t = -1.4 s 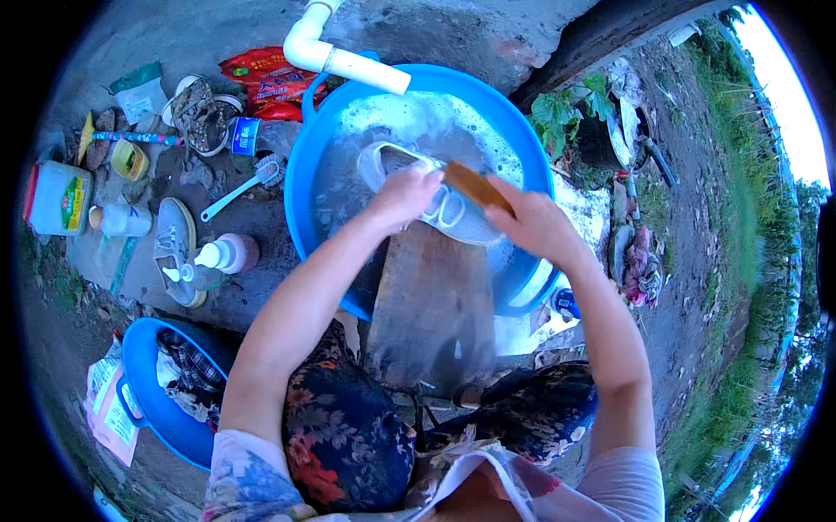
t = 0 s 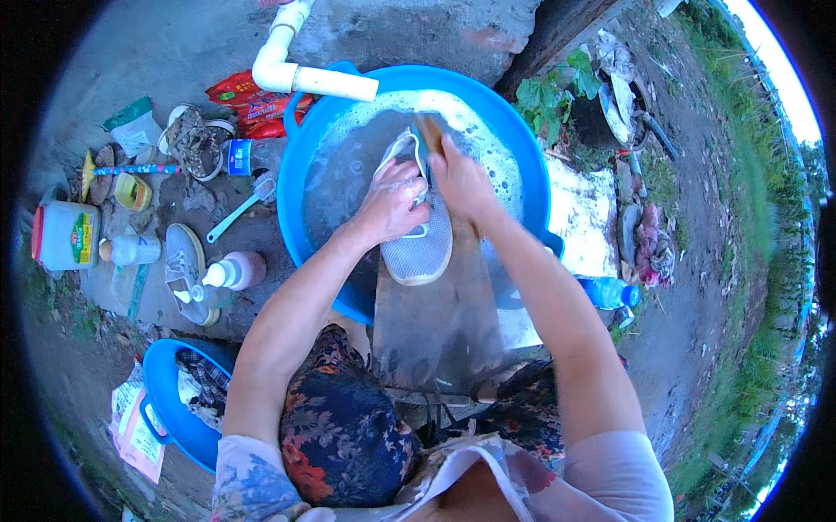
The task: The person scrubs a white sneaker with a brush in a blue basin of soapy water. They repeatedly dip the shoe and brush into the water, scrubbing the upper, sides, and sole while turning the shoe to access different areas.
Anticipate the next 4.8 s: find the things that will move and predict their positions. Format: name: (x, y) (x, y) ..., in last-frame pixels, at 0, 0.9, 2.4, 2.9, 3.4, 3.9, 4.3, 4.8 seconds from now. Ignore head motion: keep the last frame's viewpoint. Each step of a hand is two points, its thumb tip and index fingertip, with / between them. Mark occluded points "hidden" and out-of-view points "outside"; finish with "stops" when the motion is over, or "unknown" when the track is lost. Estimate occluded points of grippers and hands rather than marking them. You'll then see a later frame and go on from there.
white mesh sneaker: (413, 215) (424, 211) (422, 216) (397, 205) (400, 201) (393, 209) (381, 217) (362, 198)
wooden scrub brush with blue bristles: (435, 146) (452, 207) (419, 133) (430, 156) (397, 164) (381, 171) (373, 192) (482, 204)
wooden washboard: (436, 284) (436, 284) (436, 284) (436, 284) (436, 284) (436, 284) (436, 284) (438, 261)
left hand: (421, 209)/(423, 185) (416, 236)/(417, 195) (378, 176)/(382, 180) (338, 142)/(377, 139) (322, 143)/(364, 134) (318, 148)/(367, 139) (302, 152)/(362, 134) (273, 155)/(338, 124)
right hand: (432, 168)/(447, 145) (459, 228)/(460, 190) (415, 172)/(440, 121) (410, 159)/(420, 130) (401, 190)/(398, 161) (389, 191)/(383, 160) (388, 210)/(376, 177) (464, 206)/(487, 196)

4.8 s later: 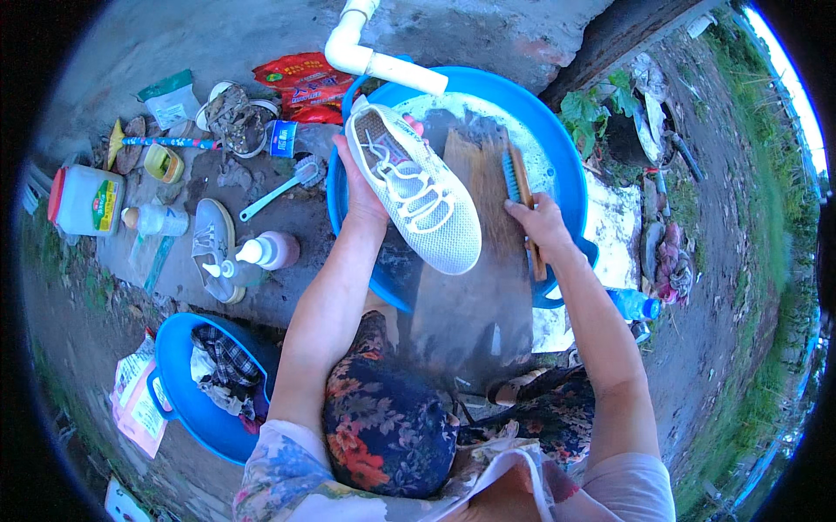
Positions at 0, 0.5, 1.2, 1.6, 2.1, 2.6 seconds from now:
white mesh sneaker: (413, 188) (395, 159) (414, 234) (433, 270) (423, 217) (442, 184)
wooden scrub brush with blue bristles: (524, 206) (491, 173) (506, 159) (540, 157) (633, 216) (634, 216)
wooden washboard: (475, 258) (493, 263) (491, 276) (523, 276) (570, 246) (557, 236)
left hand: (327, 135)/(394, 113) (325, 122)/(354, 98) (367, 196)/(396, 206) (403, 238)/(424, 231) (388, 226)/(404, 182) (430, 170)/(441, 169)
right hand: (507, 207)/(527, 200) (476, 176)/(484, 170) (506, 197)/(522, 180) (534, 204)/(556, 179) (608, 223)/(616, 209) (601, 224)/(611, 215)

